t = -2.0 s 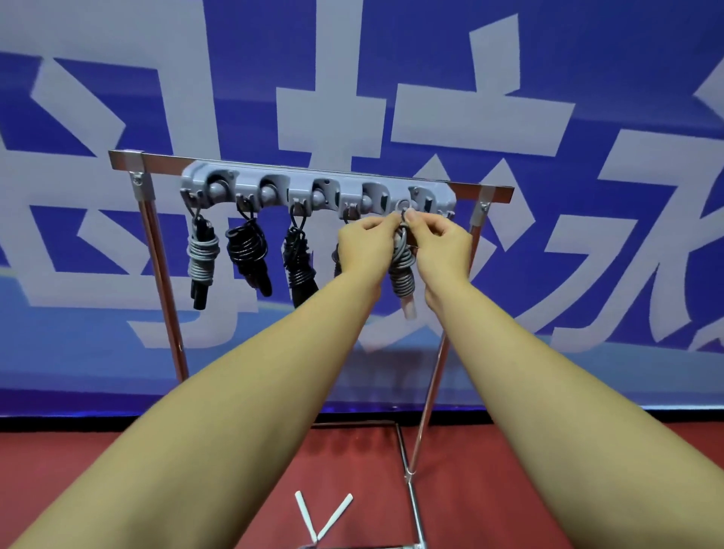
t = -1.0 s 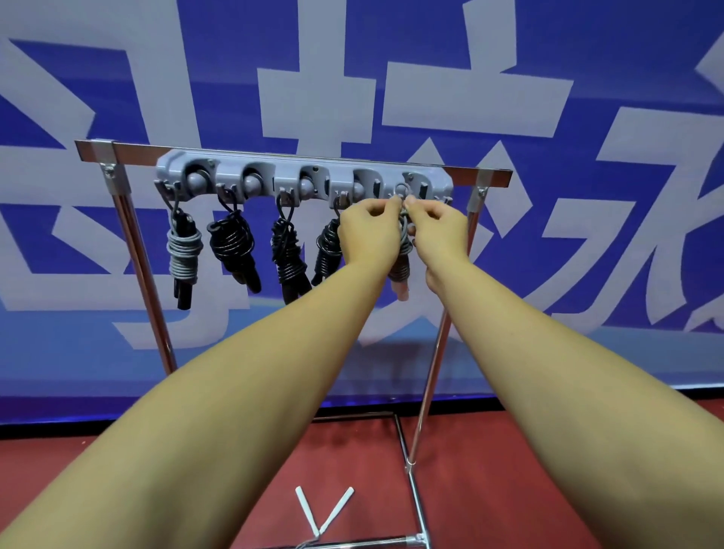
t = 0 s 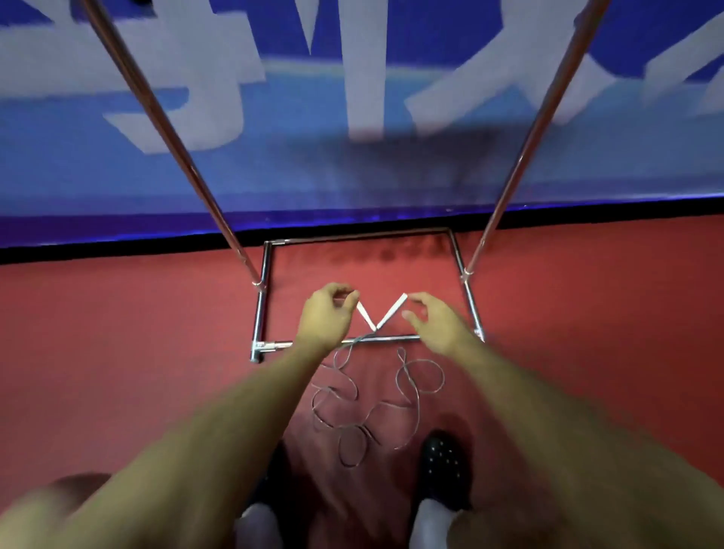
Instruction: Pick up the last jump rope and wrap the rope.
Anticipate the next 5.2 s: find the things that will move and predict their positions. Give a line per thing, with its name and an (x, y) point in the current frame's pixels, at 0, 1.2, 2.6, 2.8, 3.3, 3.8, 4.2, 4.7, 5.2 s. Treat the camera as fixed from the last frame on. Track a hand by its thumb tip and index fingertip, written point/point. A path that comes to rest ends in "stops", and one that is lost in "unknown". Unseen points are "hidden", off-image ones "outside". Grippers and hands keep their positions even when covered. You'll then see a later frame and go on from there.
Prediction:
white-handled jump rope with gray cord: (379, 318) (372, 322) (237, 493) (261, 493) (293, 540) outside (387, 430) (478, 333) (530, 315)
left hand: (357, 295)/(355, 295) (368, 322)/(370, 335) (258, 249)/(295, 314) (279, 336)/(314, 365) (295, 356)/(325, 367) (243, 327)/(293, 371) (335, 354)/(369, 408) (392, 410)/(379, 423) (308, 363)/(320, 355)
right hand: (403, 317)/(408, 302) (380, 318)/(365, 331) (361, 209)/(342, 289) (285, 398)/(264, 458) (271, 498)/(269, 500) (320, 523)/(291, 500) (389, 418)/(337, 386) (450, 272)/(403, 253) (490, 271)/(442, 244)

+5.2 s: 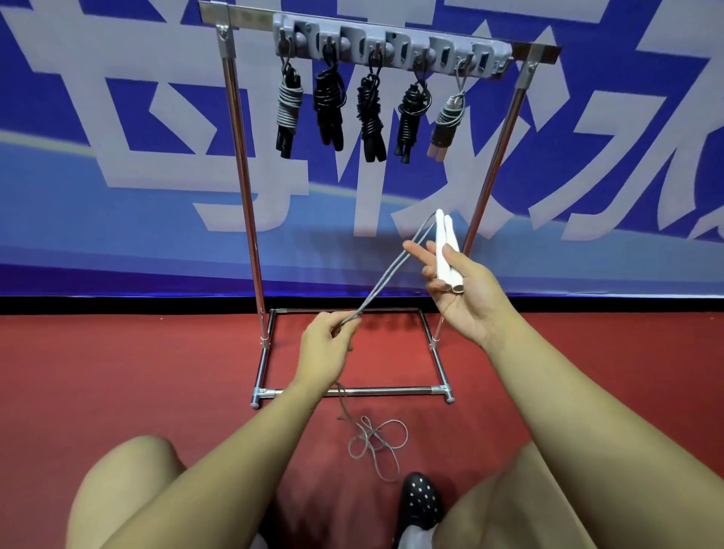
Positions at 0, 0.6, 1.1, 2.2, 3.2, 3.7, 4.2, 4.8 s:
white-handled jump rope with gray cord: (448, 251) (445, 265) (401, 359) (360, 404) (352, 424) (348, 429) (355, 434) (362, 425)
left hand: (353, 321)/(359, 317) (363, 328)/(371, 336) (388, 349)/(374, 346) (354, 408)/(363, 438) (353, 434)/(359, 458) (344, 437)/(363, 442) (359, 440)/(371, 460) (354, 460)/(359, 468)
right hand: (438, 249)/(422, 246) (436, 261)/(423, 259) (405, 380)/(412, 374) (368, 408)/(377, 393) (371, 421)/(353, 423) (356, 438)/(352, 423) (351, 463)/(345, 438) (363, 451)/(366, 438)

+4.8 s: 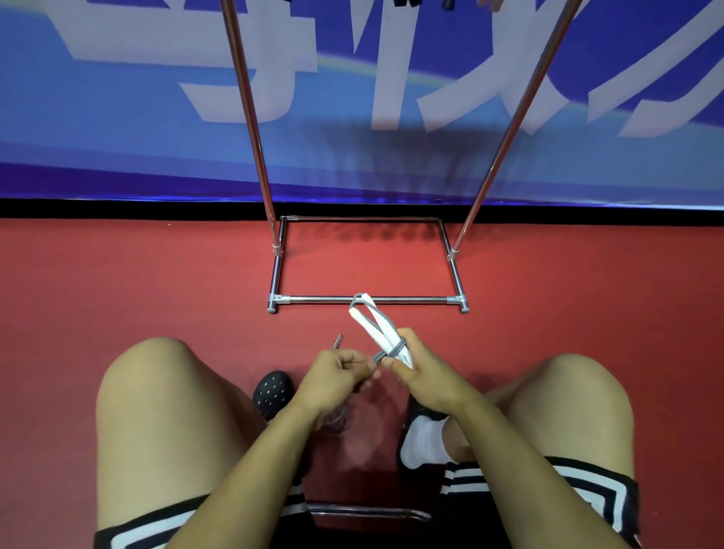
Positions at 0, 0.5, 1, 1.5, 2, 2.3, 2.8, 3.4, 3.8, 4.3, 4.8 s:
white-handled jump rope with gray cord: (382, 333) (391, 326) (376, 336) (380, 349) (380, 349) (388, 339) (390, 338) (374, 351) (383, 352) (403, 328) (403, 328)
left hand: (373, 365)/(379, 373) (369, 359)/(380, 367) (373, 344)/(375, 371) (388, 354)/(379, 382) (385, 357)/(381, 384) (373, 350)/(378, 388) (366, 355)/(371, 373) (378, 345)/(371, 381) (383, 360)/(385, 380) (367, 352)/(369, 414) (365, 350)/(370, 366)
right hand: (383, 358)/(386, 346) (392, 335)/(390, 348) (381, 360)/(376, 337) (374, 381)/(374, 351) (374, 379)/(372, 360) (378, 364)/(379, 357) (398, 336)/(378, 347) (371, 374)/(380, 346) (372, 370)/(365, 359) (389, 351)/(387, 345) (410, 329)/(392, 334)

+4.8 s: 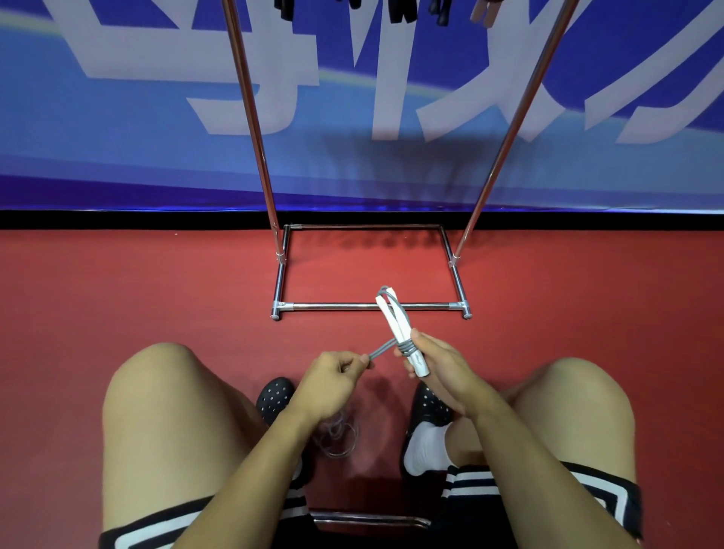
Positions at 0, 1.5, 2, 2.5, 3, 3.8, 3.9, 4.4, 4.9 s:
white-handled jump rope with gray cord: (403, 332) (391, 342) (384, 346) (388, 360) (391, 362) (426, 344) (423, 347) (408, 342) (412, 354)
left hand: (365, 353)/(371, 369) (366, 363)/(358, 390) (369, 359)/(362, 377) (371, 354)/(369, 387) (369, 347)/(361, 386) (370, 358)/(353, 385) (365, 355)/(350, 380) (362, 346)/(347, 375) (371, 350)/(356, 378)
right hand: (410, 332)/(393, 338) (381, 356)/(383, 356) (384, 353)/(376, 346) (371, 388)/(376, 367) (374, 391)/(371, 380) (408, 333)/(405, 346) (418, 328)/(401, 341) (402, 339)/(394, 340) (387, 356)/(393, 351)

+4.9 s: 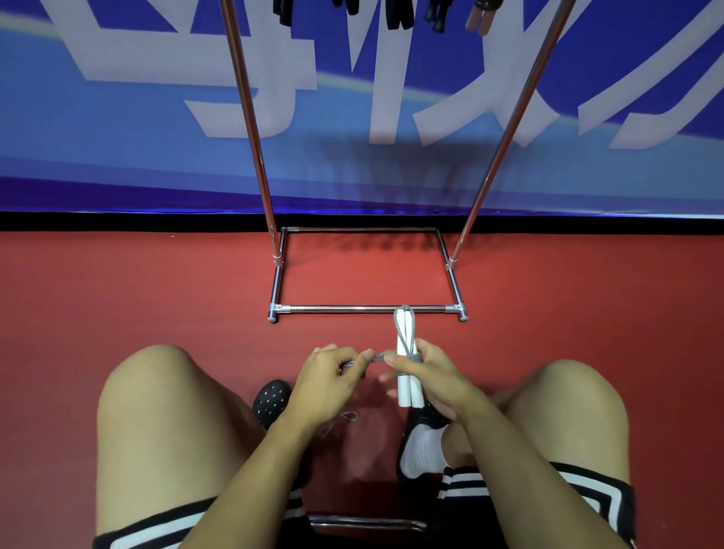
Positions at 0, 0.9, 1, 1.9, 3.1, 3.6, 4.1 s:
white-handled jump rope with gray cord: (408, 355) (394, 355) (391, 357) (394, 366) (402, 356) (392, 365) (394, 380)
left hand: (368, 351)/(353, 380) (357, 357)/(358, 373) (355, 356)/(358, 371) (357, 370)/(380, 369) (363, 367)/(359, 389) (364, 362)/(365, 385) (368, 360)/(357, 393)
right hand: (384, 357)/(390, 352) (395, 348)/(381, 353) (390, 352)/(378, 355) (376, 375)/(381, 351) (386, 351)/(383, 358) (381, 361)/(372, 359) (368, 383)/(372, 374)

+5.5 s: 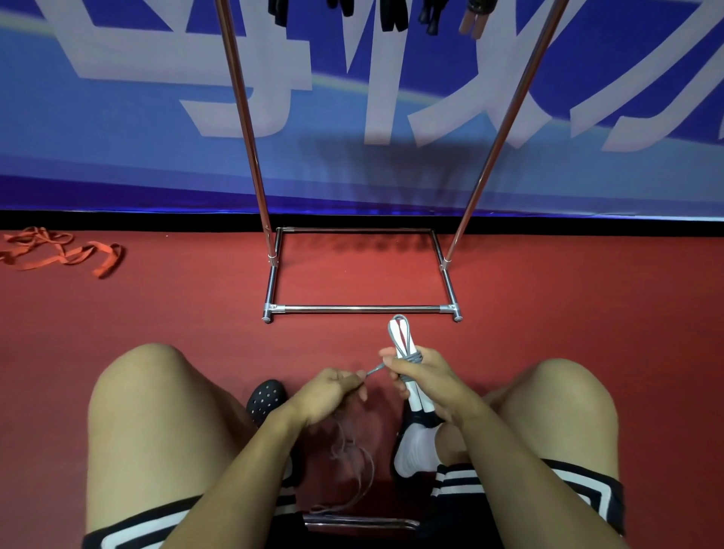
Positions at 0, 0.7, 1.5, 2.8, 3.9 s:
white-handled jump rope with gray cord: (409, 360) (390, 365) (385, 369) (411, 349) (390, 364)
left hand: (365, 371)/(365, 401) (356, 357)/(352, 383) (357, 353)/(348, 383) (354, 355)/(355, 376) (354, 349)/(350, 373)
right hand: (384, 361)/(380, 358) (381, 353)/(371, 357) (374, 351)/(365, 355) (410, 330)/(393, 342) (373, 357)/(382, 340)

